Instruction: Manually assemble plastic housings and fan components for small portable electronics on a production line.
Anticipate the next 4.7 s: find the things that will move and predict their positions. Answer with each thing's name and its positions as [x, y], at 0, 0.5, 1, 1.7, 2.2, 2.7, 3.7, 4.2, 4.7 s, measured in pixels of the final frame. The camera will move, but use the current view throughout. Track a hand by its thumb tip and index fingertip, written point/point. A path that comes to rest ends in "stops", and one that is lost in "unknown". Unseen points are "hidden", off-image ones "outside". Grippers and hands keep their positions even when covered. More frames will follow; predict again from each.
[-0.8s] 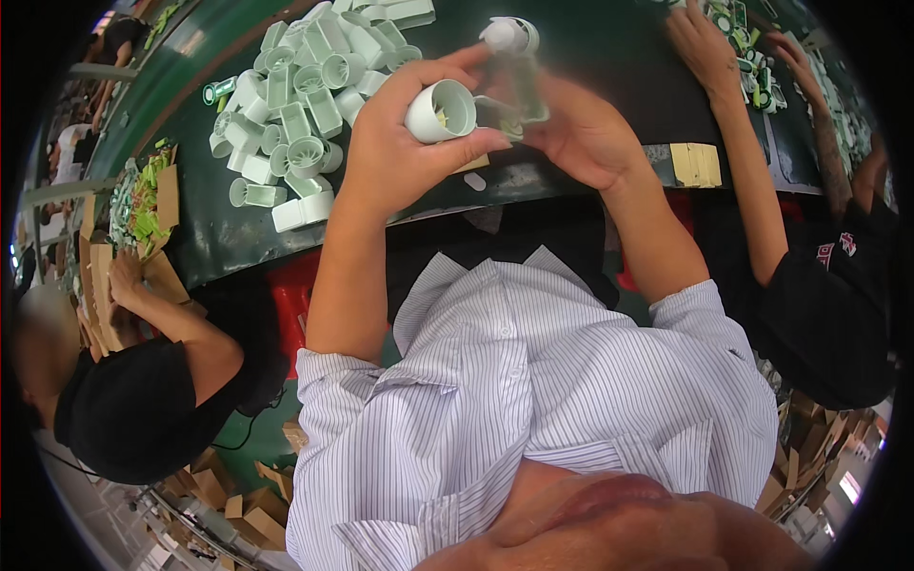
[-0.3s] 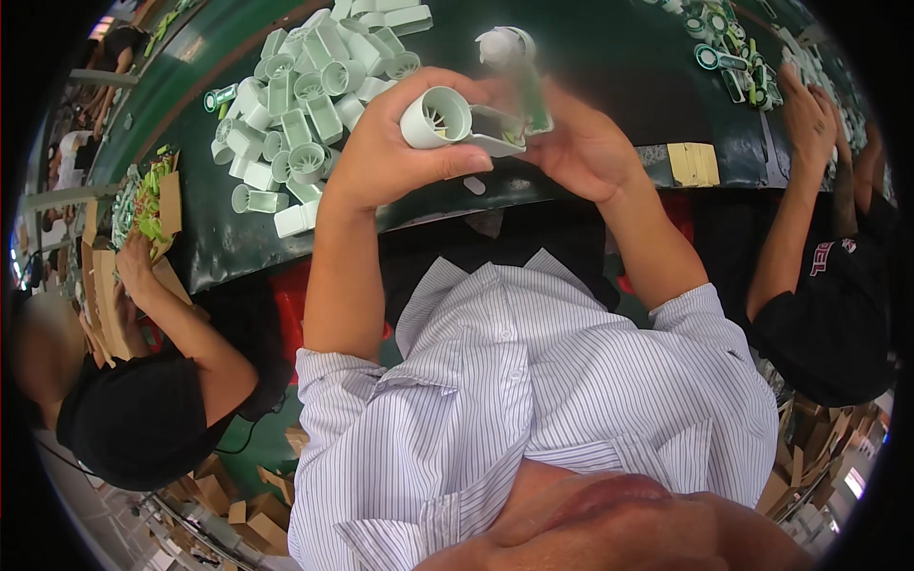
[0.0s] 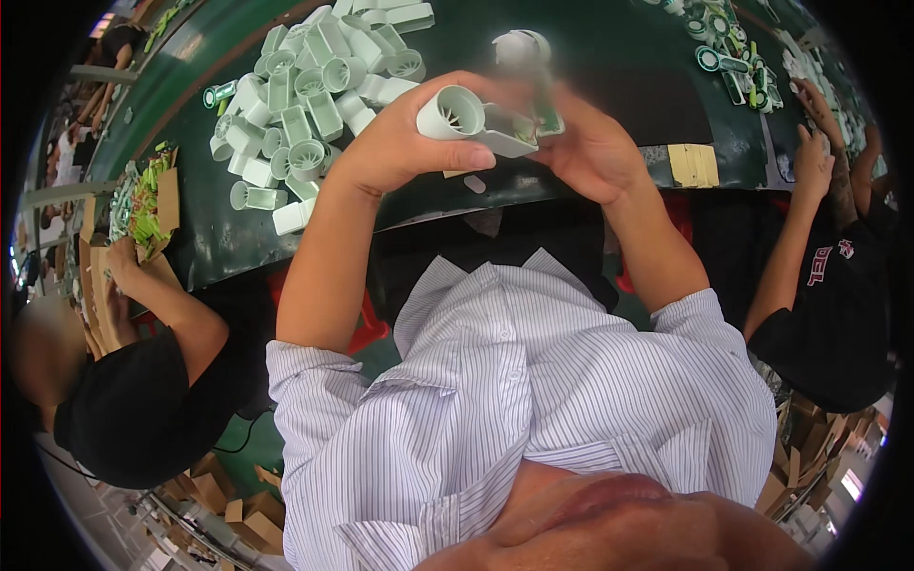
pale green plastic fan housing: [476, 121] [461, 129] [481, 139] [484, 137] [467, 129] [456, 112] [460, 94] [454, 109] [444, 149]
fan assembly with dark green faceplate: [534, 83] [529, 82] [528, 79] [528, 80] [528, 77] [523, 81] [499, 80] [478, 109] [442, 171]
left hand: [481, 154]/[498, 105] [480, 141]/[468, 97] [496, 164]/[489, 119] [510, 158]/[505, 114] [486, 151]/[475, 96] [478, 134]/[448, 73] [473, 118]/[444, 67] [479, 116]/[442, 70] [424, 178]/[387, 117]
right hand: [564, 78]/[515, 89] [553, 80]/[502, 84] [548, 85]/[507, 84] [556, 87]/[510, 89] [550, 90]/[509, 83] [529, 107]/[508, 75] [498, 116]/[488, 81] [474, 136]/[471, 99] [496, 174]/[455, 132]

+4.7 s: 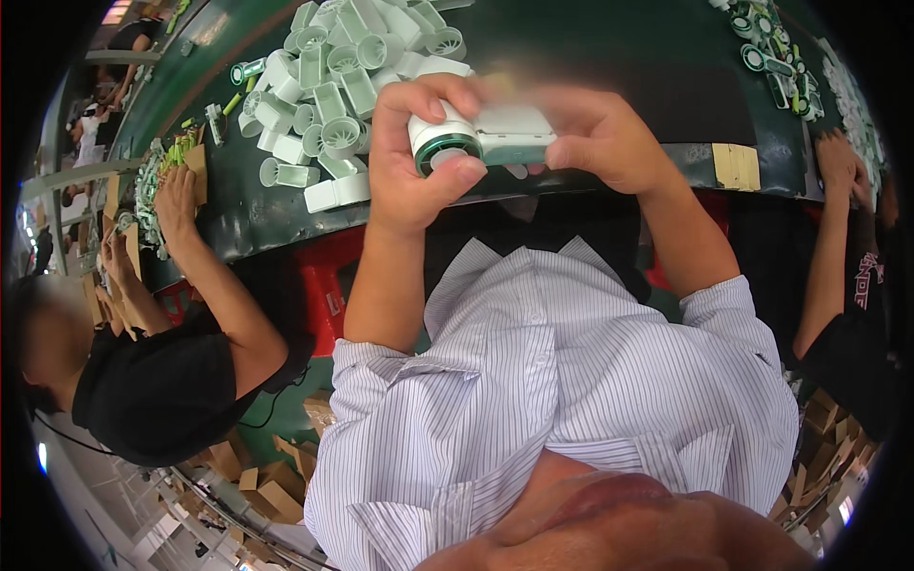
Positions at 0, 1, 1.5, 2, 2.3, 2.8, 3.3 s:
pale green plastic fan housing: [483, 131] [493, 113] [516, 91] hidden hidden outside outside
fan assembly with dark green faceplate: [480, 153] [486, 138] [509, 112] hidden hidden outside outside
left hand: [467, 164]/[428, 98] [495, 147]/[483, 81] [501, 125]/[505, 27] [534, 104]/[549, 67] [543, 119]/[553, 86] [567, 159]/[575, 118] [562, 153]/[568, 117]
right hand: [541, 163]/[498, 116] [548, 140]/[534, 84] [551, 142]/[531, 99] unknown

